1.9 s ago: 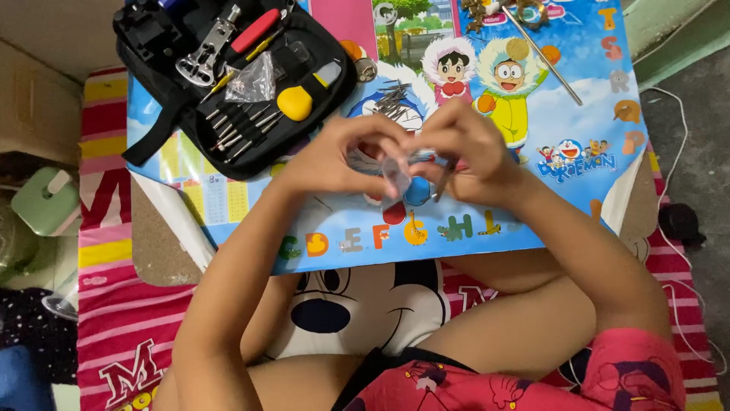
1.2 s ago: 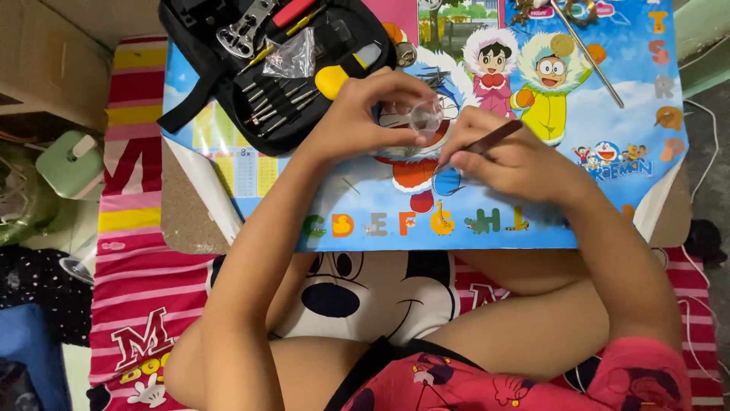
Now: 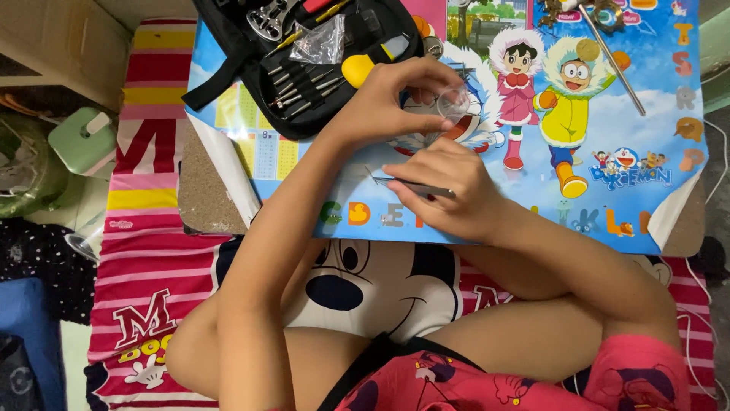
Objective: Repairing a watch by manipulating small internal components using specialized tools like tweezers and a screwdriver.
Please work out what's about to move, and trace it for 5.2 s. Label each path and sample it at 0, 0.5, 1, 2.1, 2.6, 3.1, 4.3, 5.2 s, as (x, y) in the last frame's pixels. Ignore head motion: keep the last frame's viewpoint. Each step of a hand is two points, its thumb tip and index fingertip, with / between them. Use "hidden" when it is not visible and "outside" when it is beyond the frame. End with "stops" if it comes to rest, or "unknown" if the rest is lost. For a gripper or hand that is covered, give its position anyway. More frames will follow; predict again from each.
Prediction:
metal tweezers: (416, 187) (560, 127) (590, 113) (535, 168) (539, 169) (528, 171) (554, 89) (514, 86)
thin metal watch pin: hidden (472, 185) (472, 185) (472, 185) (472, 185) (472, 185) (457, 111) hidden
right hand: (388, 180)/(388, 171) (513, 112)/(520, 90) (554, 97)/(543, 98) (503, 188)/(498, 172) (508, 187)/(501, 170) (501, 187)/(496, 174) (513, 91)/(510, 74) (492, 88)/(481, 83)

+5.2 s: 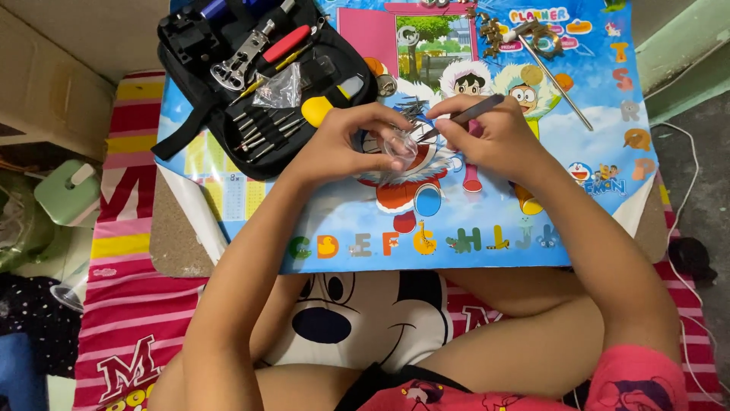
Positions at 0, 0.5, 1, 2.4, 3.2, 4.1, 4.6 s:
metal tweezers: (461, 118) (453, 124) (520, 113) (474, 107) (444, 102) (445, 97) (491, 89)
left hand: (409, 171)/(416, 127) (409, 170)/(414, 127) (409, 173)/(414, 130) (402, 163)/(407, 121) stops
right hand: (441, 120)/(430, 116) (435, 125)/(416, 118) (488, 109)/(465, 90) (448, 105)/(462, 127) (430, 97)/(453, 134) (430, 102)/(451, 134) (471, 81)/(476, 125)

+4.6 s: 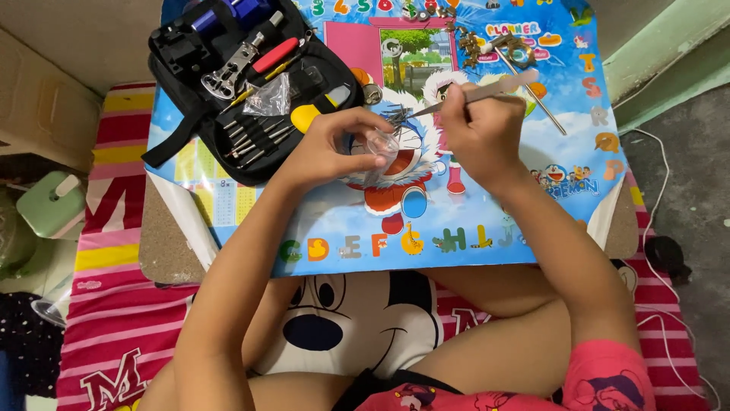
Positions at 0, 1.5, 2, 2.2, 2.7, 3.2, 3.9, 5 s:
metal tweezers: (471, 96) (453, 120) (449, 117) (460, 109) (487, 117) (457, 172) (481, 164) (450, 105)
right hand: (453, 88)/(459, 130) (427, 130)/(450, 134) (431, 119)/(445, 131) (437, 112)/(441, 125) (452, 120)/(453, 142) (435, 186)/(435, 197) (440, 179)/(458, 180) (434, 107)/(448, 136)

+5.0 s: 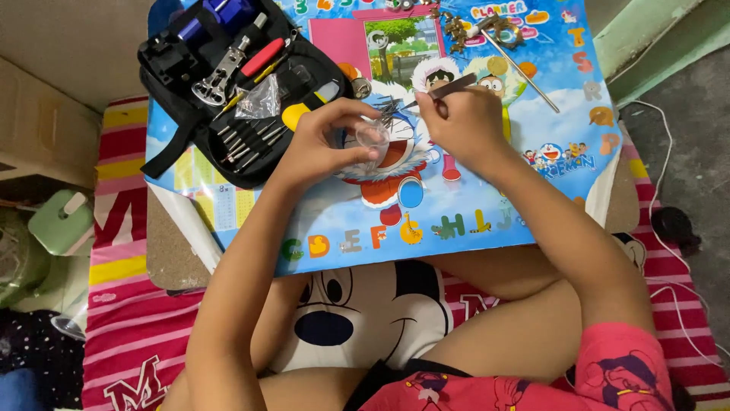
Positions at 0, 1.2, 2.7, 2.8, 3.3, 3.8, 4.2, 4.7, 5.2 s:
metal tweezers: (439, 91) (434, 94) (475, 74) (457, 71) (420, 82) (422, 74) (448, 62) (458, 62) (423, 82)
left hand: (383, 155)/(379, 113) (376, 140)/(371, 111) (373, 144)/(368, 104) (374, 138)/(369, 107) (371, 132)/(364, 98) stops
right hand: (422, 95)/(439, 123) (416, 94)/(443, 118) (436, 67)/(442, 100) (431, 71)/(443, 101) (409, 89)/(413, 87) (408, 80)/(435, 111) (429, 66)/(416, 80) (435, 63)/(434, 95) (415, 88)/(436, 110)

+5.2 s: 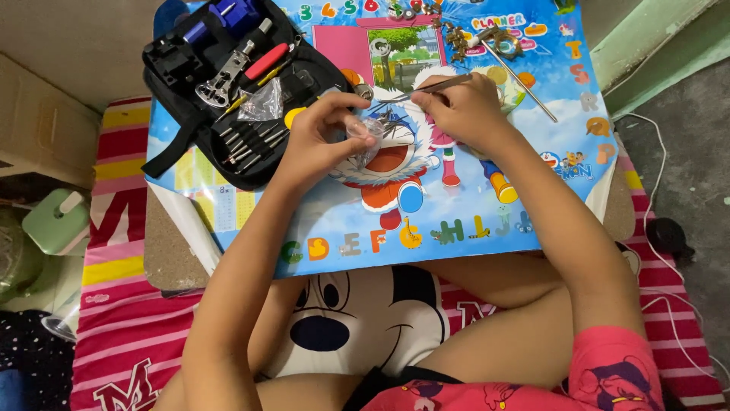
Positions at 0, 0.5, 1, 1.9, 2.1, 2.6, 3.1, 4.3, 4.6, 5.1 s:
metal tweezers: (423, 90) (437, 84) (445, 97) (442, 84) (448, 79) (439, 95) (454, 111) (437, 108) (439, 106) (440, 101)
right hand: (415, 96)/(436, 117) (420, 88)/(419, 102) (427, 104)/(427, 124) (431, 88)/(438, 106) (434, 80)/(446, 105) (424, 93)/(435, 112) (431, 110)/(424, 131) (422, 112)/(432, 128) (423, 112)/(442, 139) (425, 104)/(432, 135)

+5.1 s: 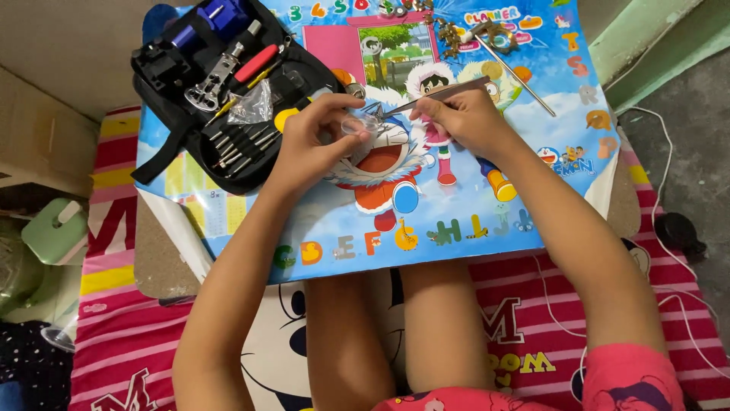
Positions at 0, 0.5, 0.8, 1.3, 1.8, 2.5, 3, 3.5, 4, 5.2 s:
metal tweezers: (433, 98) (454, 91) (442, 100) (441, 96) (433, 105) (432, 103) (436, 94) (438, 95) (439, 93) (436, 105)
right hand: (418, 102)/(427, 133) (442, 86)/(422, 114) (429, 101)/(416, 133) (417, 94)/(434, 121) (417, 107)/(437, 126) (408, 100)/(436, 137) (424, 99)/(439, 136) (418, 94)/(430, 123) (418, 97)/(428, 123) (417, 109)/(442, 139)

